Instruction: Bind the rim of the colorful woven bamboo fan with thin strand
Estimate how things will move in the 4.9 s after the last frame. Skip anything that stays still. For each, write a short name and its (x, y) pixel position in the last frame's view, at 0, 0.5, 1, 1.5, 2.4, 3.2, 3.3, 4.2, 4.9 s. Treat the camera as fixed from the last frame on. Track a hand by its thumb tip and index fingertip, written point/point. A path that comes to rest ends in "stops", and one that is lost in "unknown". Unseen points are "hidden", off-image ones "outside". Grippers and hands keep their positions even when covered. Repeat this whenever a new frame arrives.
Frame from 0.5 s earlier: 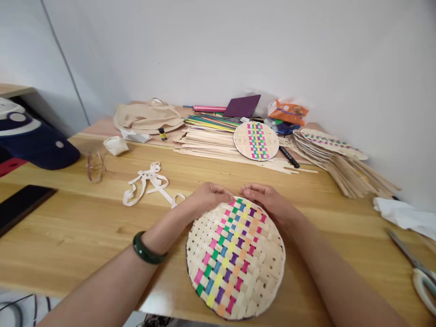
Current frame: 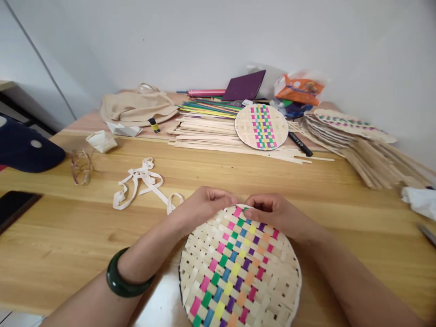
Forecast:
round woven bamboo fan with colorful stripes: (240, 271) (240, 271) (244, 269) (244, 273) (245, 273) (244, 269) (244, 268) (243, 261) (244, 260)
left hand: (240, 200)/(242, 210) (237, 200)/(238, 209) (243, 210)/(241, 207) (234, 201)/(240, 202) (232, 208)/(239, 213) (236, 204)/(239, 210) (234, 204)/(238, 209) (228, 204)/(237, 203) (236, 196)/(232, 207)
right hand: (244, 216)/(249, 220) (243, 213)/(247, 218) (243, 209)/(244, 212) (243, 213)/(248, 219) (244, 213)/(242, 215) (244, 210)/(240, 213) (244, 210)/(240, 212) (246, 204)/(240, 205) (246, 203)/(241, 206)

